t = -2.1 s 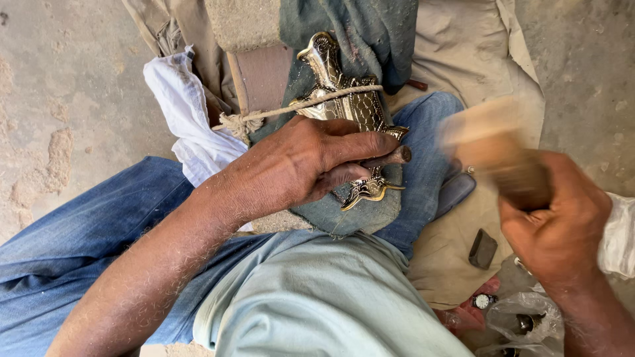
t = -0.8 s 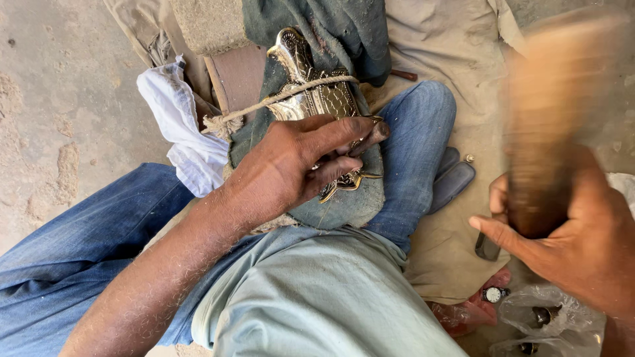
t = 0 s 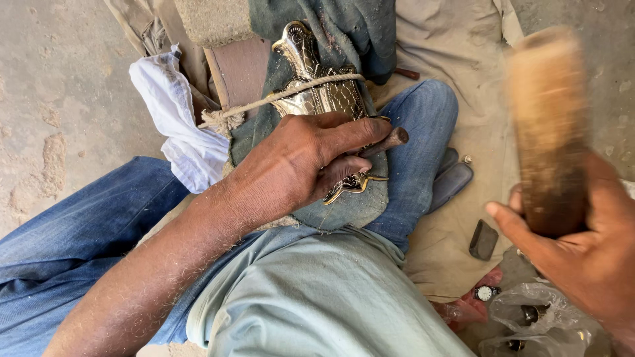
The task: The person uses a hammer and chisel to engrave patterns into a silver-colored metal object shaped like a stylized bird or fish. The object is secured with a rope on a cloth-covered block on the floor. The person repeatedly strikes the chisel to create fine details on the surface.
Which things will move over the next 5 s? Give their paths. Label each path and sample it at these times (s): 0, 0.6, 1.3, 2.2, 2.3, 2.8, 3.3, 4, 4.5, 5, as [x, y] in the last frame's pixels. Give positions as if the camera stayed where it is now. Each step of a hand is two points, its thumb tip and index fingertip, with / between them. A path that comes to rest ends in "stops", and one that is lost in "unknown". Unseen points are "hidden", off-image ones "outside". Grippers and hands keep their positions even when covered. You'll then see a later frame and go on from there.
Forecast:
wooden striking stick: [551, 141] [494, 163] [521, 136] [505, 156] [616, 169] [495, 171] [531, 152] [506, 163] [486, 164] [594, 214]
small steel chisel: [382, 145] [383, 141] [381, 139] [378, 142] [385, 142] [375, 149] [373, 142] [376, 146] [371, 160] [386, 143]
left hand: [374, 167]/[396, 121] [371, 162]/[397, 119] [372, 160]/[393, 118] [372, 163]/[396, 119] [368, 167]/[390, 124] [369, 171]/[388, 129] [368, 164]/[390, 118] [365, 168]/[383, 130] [365, 175]/[380, 152] [370, 165]/[399, 133]
right hand: [506, 204]/[540, 157] [491, 217]/[509, 156] [514, 199]/[539, 161] [524, 205]/[541, 157] [528, 183]/[571, 120] [527, 208]/[534, 162] [528, 201]/[540, 152] [527, 195]/[533, 142] [512, 213]/[533, 170] [507, 236]/[542, 182]

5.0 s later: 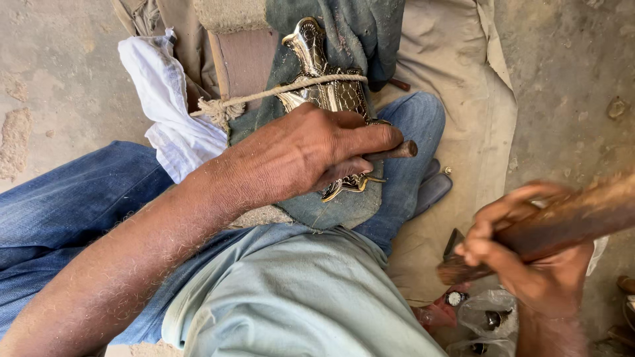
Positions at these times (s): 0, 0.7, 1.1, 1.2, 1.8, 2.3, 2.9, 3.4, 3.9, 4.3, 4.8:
wooden striking stick: [556, 226] [565, 204] [444, 208] [474, 191] [573, 185] [472, 193] [460, 192] [528, 177] [460, 185] [545, 157] [564, 163]
small steel chisel: [385, 153] [391, 179] [344, 131] [354, 136] [364, 154] [364, 160] [357, 157] [358, 158] [359, 156] [359, 152] [353, 150]
left hand: [369, 172]/[398, 144] [364, 184]/[396, 172] [341, 162]/[353, 126] [344, 166]/[360, 126] [343, 168]/[380, 139] [345, 181]/[379, 144] [343, 172]/[376, 142] [344, 179]/[374, 150] [346, 177]/[377, 142] [344, 177]/[376, 144] [339, 170]/[371, 140]
right hand: [483, 244]/[515, 197] [477, 239]/[495, 227] [419, 229]/[429, 203] [439, 229]/[455, 204] [468, 222]/[491, 210] [470, 226]/[500, 204] [463, 223]/[486, 204] [467, 218]/[489, 196] [468, 219]/[487, 210] [470, 212]/[490, 193] [472, 200]/[496, 194]

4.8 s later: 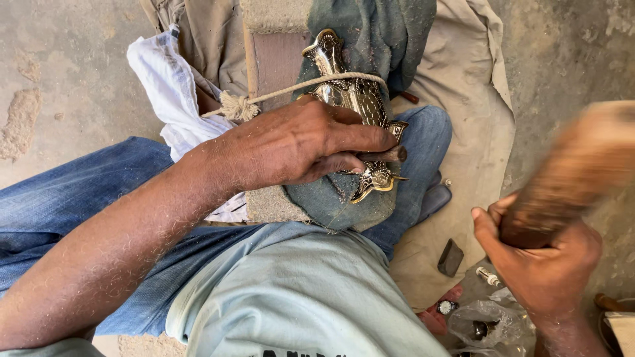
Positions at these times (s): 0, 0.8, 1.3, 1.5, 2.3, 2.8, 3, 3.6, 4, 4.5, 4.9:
wooden striking stick: [564, 180] [459, 190] [572, 189] [523, 179] [464, 190] [483, 198] [477, 203] [470, 204] [496, 171] [545, 183] [443, 188]
small steel chisel: [379, 156] [371, 159] [379, 154] [377, 154] [374, 154] [375, 159] [374, 161] [374, 163] [378, 139] [379, 143] [217, 29]
knotted beige rope: [294, 86] [294, 86] [294, 86] [294, 86] [294, 86] [294, 86] [294, 86] [294, 86] [294, 86] [294, 86] [306, 71]
left hand: [362, 174]/[397, 148] [357, 170]/[391, 146] [363, 170]/[398, 138] [362, 171]/[395, 142] [362, 173]/[387, 142] [359, 178]/[396, 146] [360, 179]/[397, 150] [359, 179]/[391, 150] [362, 164]/[389, 129] [371, 163]/[396, 133] [247, 72]/[235, 57]
right hand: [477, 211]/[500, 206] [476, 215]/[504, 203] [482, 207]/[504, 202] [479, 216]/[504, 202] [475, 223]/[502, 205] [474, 230]/[499, 213] [466, 229]/[492, 207] [467, 233]/[487, 219] [466, 228]/[492, 200] [461, 219]/[485, 212] [408, 201]/[420, 189]

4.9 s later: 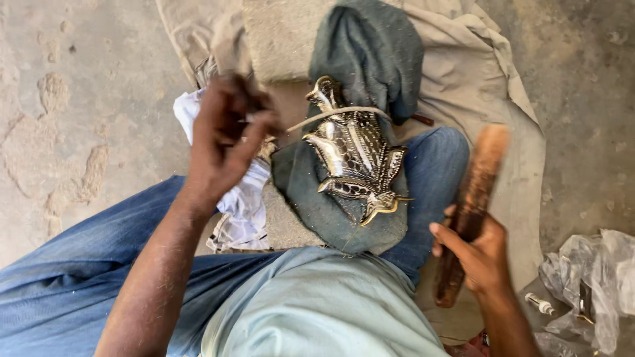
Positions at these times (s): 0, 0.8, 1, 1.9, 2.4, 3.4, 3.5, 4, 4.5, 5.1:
wooden striking stick: [471, 213] [419, 217] [418, 218] [424, 214] [425, 222] [516, 226] [469, 216] [532, 196] [544, 182] [527, 186]
small steel chisel: [241, 97] [242, 174] [322, 194] [245, 154] [335, 176] [408, 178] [406, 178] [402, 172] stops
engraved shiny metal figure: [353, 152] [346, 162] [351, 159] [337, 160] [361, 135] stops
knotted beige rope: [316, 118] [308, 166] [359, 187] [307, 166] [354, 163] hidden hidden hidden hidden hidden
left hand: [266, 126]/[256, 115] [258, 177]/[264, 162] [327, 215]/[341, 186] [260, 166]/[263, 152] [336, 197]/[341, 174] [395, 194]/[418, 172] [390, 193]/[413, 172] [385, 189]/[409, 164] [393, 188]/[418, 163] [390, 193]/[415, 164]
right hand: [435, 228]/[448, 216] [398, 216]/[405, 207] [397, 216]/[403, 206] [401, 217]/[407, 206] [405, 224]/[408, 209] [471, 235]/[485, 221] [476, 241]/[490, 223] [479, 218]/[492, 204] [479, 203]/[494, 190] [470, 205]/[485, 190]

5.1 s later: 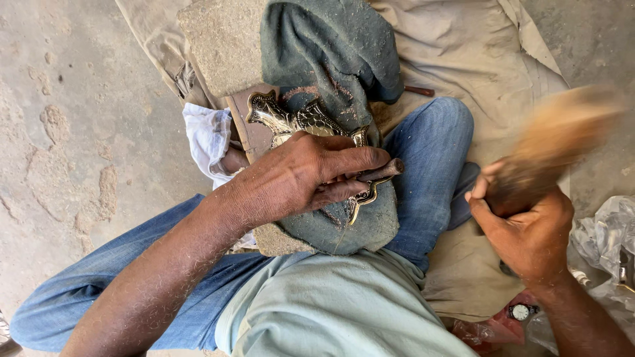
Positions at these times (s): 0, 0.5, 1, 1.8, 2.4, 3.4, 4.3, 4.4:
wooden striking stick: [544, 159] [463, 179] [550, 156] [518, 158] [507, 160] [459, 175] [555, 181] [563, 240]
small steel chisel: [378, 172] [379, 172] [378, 174] [374, 163] [371, 158] [371, 165] [368, 164] [362, 154]
left hand: [367, 195]/[391, 160] [365, 191]/[389, 159] [363, 195]/[390, 160] [368, 184]/[379, 154] [367, 177]/[369, 153] [367, 183]/[379, 155] [364, 186]/[381, 155] [347, 182]/[364, 143]
right hand: [475, 187]/[491, 169] [486, 199]/[487, 175] [479, 190]/[492, 173] [486, 189]/[500, 179] [476, 197]/[491, 182] [492, 193]/[494, 165] [474, 204]/[482, 202] [481, 225]/[514, 211]

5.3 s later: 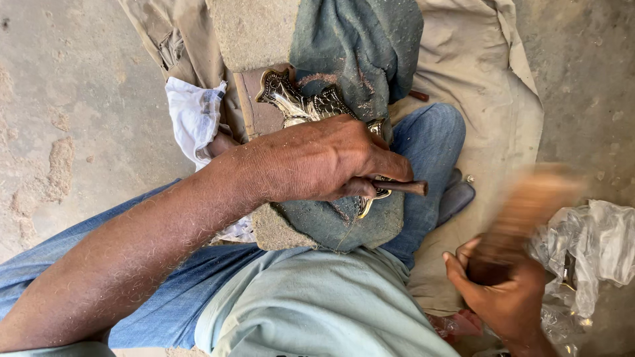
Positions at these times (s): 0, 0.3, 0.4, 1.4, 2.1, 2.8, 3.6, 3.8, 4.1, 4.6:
wooden striking stick: [516, 226] [475, 222] [551, 240] [475, 232] [487, 224] [501, 141] [461, 159] [471, 157] [555, 149] [562, 148]
small steel chisel: [397, 186] [397, 182] [402, 181] [400, 185] [392, 174] [369, 148] [366, 152] [366, 153] [365, 153] [352, 140]
left hand: [372, 204]/[424, 181] [379, 198]/[419, 173] [379, 197]/[422, 172] [377, 200]/[418, 178] [380, 194]/[416, 168] [355, 174]/[375, 131] [351, 176]/[373, 141] [351, 177]/[375, 142] [350, 178]/[373, 142] [351, 167]/[344, 144]
right hand: [446, 256]/[460, 257] [450, 254]/[471, 249] [458, 249]/[474, 245] [461, 264]/[482, 256] [449, 256]/[463, 239] [506, 184]/[525, 150] [498, 188]/[507, 159] [498, 188]/[503, 159] [487, 181]/[507, 165] [493, 198]/[510, 180]

